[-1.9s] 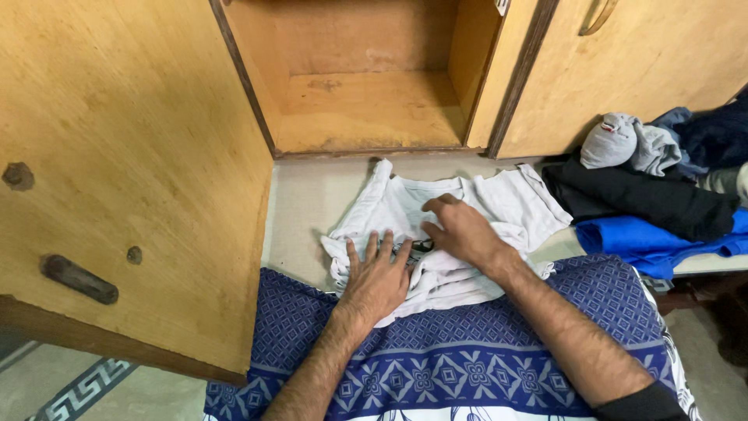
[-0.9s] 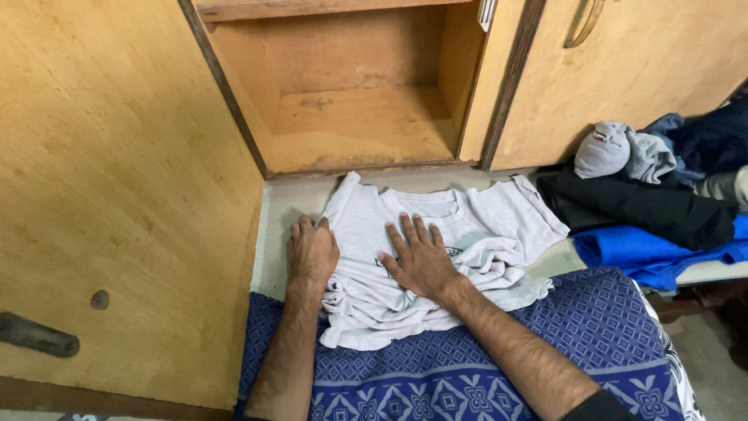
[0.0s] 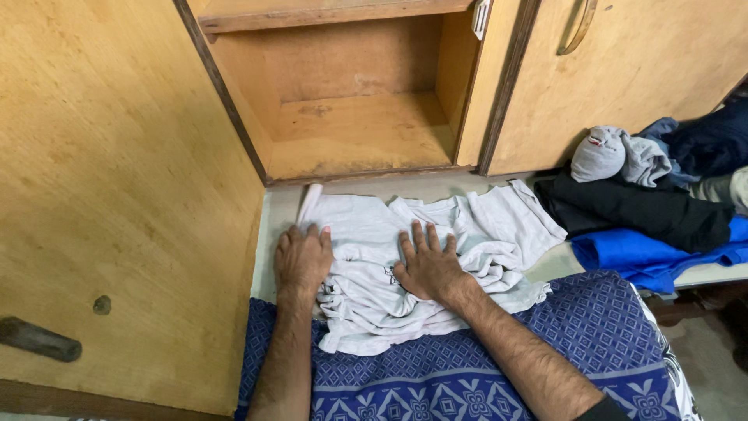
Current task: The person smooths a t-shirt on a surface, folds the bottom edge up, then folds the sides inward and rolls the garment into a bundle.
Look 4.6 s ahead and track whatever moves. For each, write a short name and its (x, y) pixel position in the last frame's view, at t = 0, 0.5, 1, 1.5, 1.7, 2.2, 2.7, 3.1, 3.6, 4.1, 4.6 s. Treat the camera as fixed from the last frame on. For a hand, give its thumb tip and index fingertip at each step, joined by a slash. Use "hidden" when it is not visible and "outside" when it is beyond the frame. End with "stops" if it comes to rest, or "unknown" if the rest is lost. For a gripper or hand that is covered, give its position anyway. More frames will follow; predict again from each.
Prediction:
light grey Nike t-shirt: (409, 267) (408, 267) (408, 266) (416, 277) (417, 291) (415, 229) (408, 219) (454, 179) (538, 92) (601, 130) (474, 253)
left hand: (327, 232)/(313, 226) (309, 238)/(289, 222) (330, 233)/(303, 220) (337, 231)/(333, 206) (318, 211)/(315, 202) (244, 20)/(240, 17) outside outside unknown
right hand: (397, 265)/(406, 233) (397, 266)/(405, 233) (396, 265)/(400, 233) (477, 214)/(462, 195) (477, 215)/(475, 204) (595, 7)/(614, 9) (616, 10)/(644, 23) outside unknown

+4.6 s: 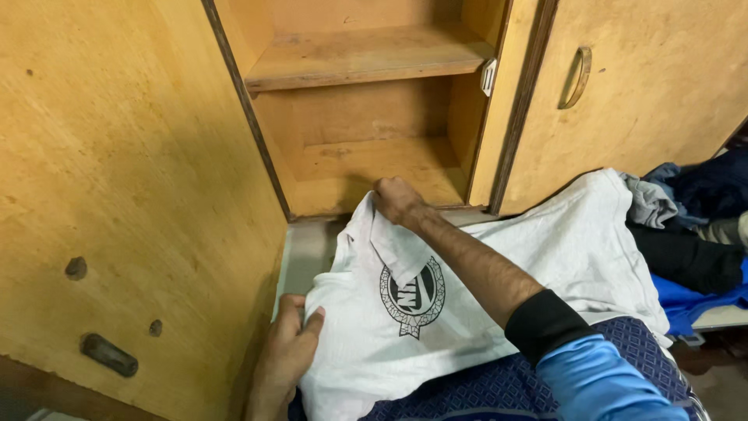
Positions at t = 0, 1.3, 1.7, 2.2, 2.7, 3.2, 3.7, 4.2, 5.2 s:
light grey Nike t-shirt: (473, 298) (466, 288) (450, 289) (442, 280) (452, 274) (448, 294) (448, 282) (439, 284) (444, 283)
left hand: (317, 309)/(306, 303) (341, 341)/(322, 310) (322, 360)/(319, 311) (316, 337)/(311, 338) (333, 265)/(329, 258) (317, 283)/(303, 257) (339, 274)/(316, 255) (340, 274)/(319, 254) (321, 258)/(321, 244)
right hand: (376, 195)/(379, 198) (454, 270)/(454, 246) (425, 259)/(426, 245) (379, 275)/(376, 253) (388, 274)/(389, 250) (411, 284)/(432, 253) (380, 258)/(389, 254) (363, 189)/(364, 182) (433, 254)/(427, 247)

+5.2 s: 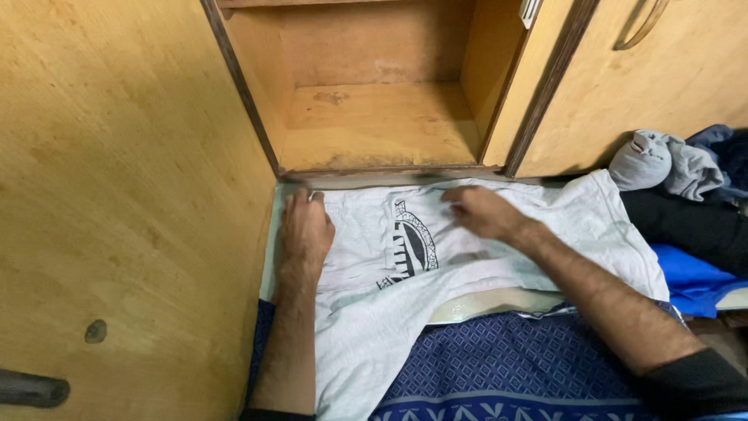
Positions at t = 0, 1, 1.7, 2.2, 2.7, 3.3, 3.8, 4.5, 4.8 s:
light grey Nike t-shirt: (462, 248) (458, 245) (455, 247) (462, 266) (464, 273) (455, 270) (464, 281) (484, 313) (479, 309)
left hand: (321, 216)/(320, 201) (301, 202)/(304, 191) outside/(274, 390) outside/(263, 398) outside/(207, 417) outside outside outside outside/(294, 368)
right hand: (450, 214)/(442, 206) (562, 186)/(560, 180) (506, 286)/(493, 264) (503, 299)/(511, 281) (507, 320)/(504, 304) (606, 273)/(596, 249) (704, 276)/(689, 255) outside/(345, 416) (379, 403)/(363, 384)

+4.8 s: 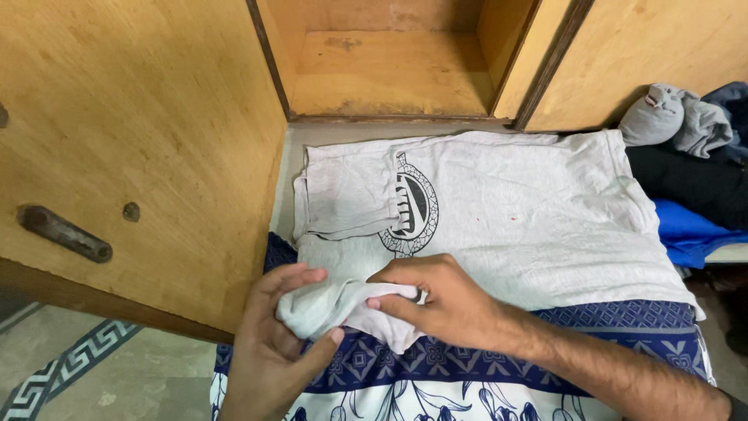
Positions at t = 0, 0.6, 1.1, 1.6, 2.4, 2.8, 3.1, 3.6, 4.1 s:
light grey Nike t-shirt: (479, 228) (479, 229) (482, 219) (484, 219) (479, 221) (482, 219) (487, 218) (471, 219) (469, 202)
left hand: (334, 328)/(306, 272) (327, 184)/(313, 189) (329, 227)/(315, 218) (324, 204)/(300, 189) (302, 194)/(304, 180) (313, 190)/(303, 180) (323, 203)/(317, 189) (295, 308)/(320, 274) (310, 231)/(308, 221)
right hand: (382, 306)/(368, 290) (372, 187)/(374, 192) (396, 236)/(387, 193) (394, 247)/(386, 202) (365, 227)/(359, 196) (351, 228)/(349, 192) (395, 242)/(383, 194) (643, 313)/(638, 282) (638, 220)/(623, 216)

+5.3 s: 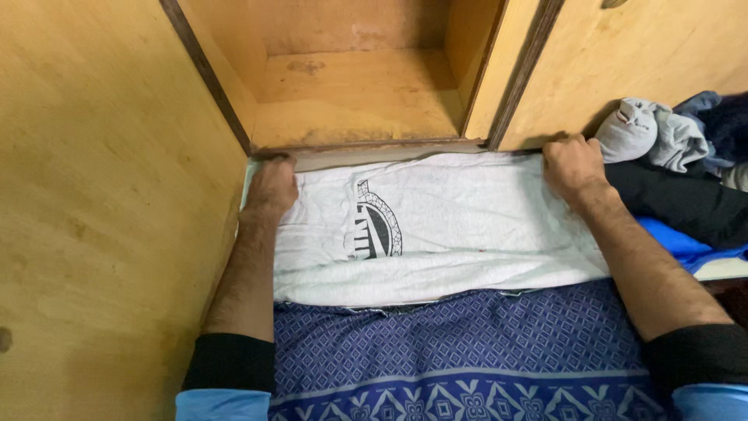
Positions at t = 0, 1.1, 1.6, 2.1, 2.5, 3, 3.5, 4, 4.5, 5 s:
light grey Nike t-shirt: (438, 232) (443, 234) (449, 230) (446, 236) (448, 243) (447, 244) (447, 243) (442, 233) (439, 232) (436, 230)
left hand: (292, 180)/(292, 166) (290, 177)/(293, 167) (288, 177)/(290, 169) (288, 186)/(285, 171) (278, 205)/(280, 189) (273, 226)/(284, 215) (295, 211)/(295, 198) (304, 205)/(280, 184) (299, 200)/(274, 181) (298, 198)/(274, 181)
right hand: (550, 158)/(553, 162) (542, 167)/(534, 147) (573, 154)/(579, 140) (574, 177)/(569, 160) (581, 196)/(581, 187) (580, 200)/(568, 175) (572, 191)/(572, 175) (582, 167)/(579, 156) (573, 152)/(572, 141) (550, 179)/(533, 155)

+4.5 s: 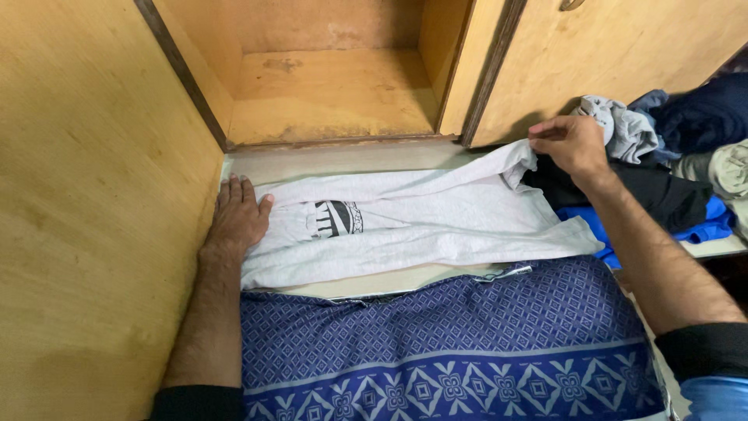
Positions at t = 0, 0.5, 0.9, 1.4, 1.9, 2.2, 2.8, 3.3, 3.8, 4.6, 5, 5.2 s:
light grey Nike t-shirt: (409, 225) (406, 223) (408, 216) (403, 220) (394, 222) (398, 221) (354, 232) (354, 230) (353, 227) (354, 226) (347, 231) (349, 231)
left hand: (268, 197)/(242, 178) (267, 195)/(242, 178) (268, 195)/(240, 176) (268, 193)/(241, 175) (314, 204)/(298, 179) (332, 209)/(311, 176) (403, 209)/(403, 196) (429, 184)/(420, 173) (427, 170)/(416, 172) (427, 154)/(421, 146) (419, 174)/(408, 168) (453, 226)/(425, 223)
right hand: (532, 146)/(530, 135) (512, 171)/(496, 149) (523, 149)/(524, 136) (518, 176)/(504, 158) (510, 173)/(508, 165) (498, 162)/(502, 148) (485, 171)/(481, 151) (524, 203)/(538, 189) (525, 204)/(533, 171) (455, 164)/(452, 149) (423, 173)/(425, 165) (424, 167)/(428, 163)

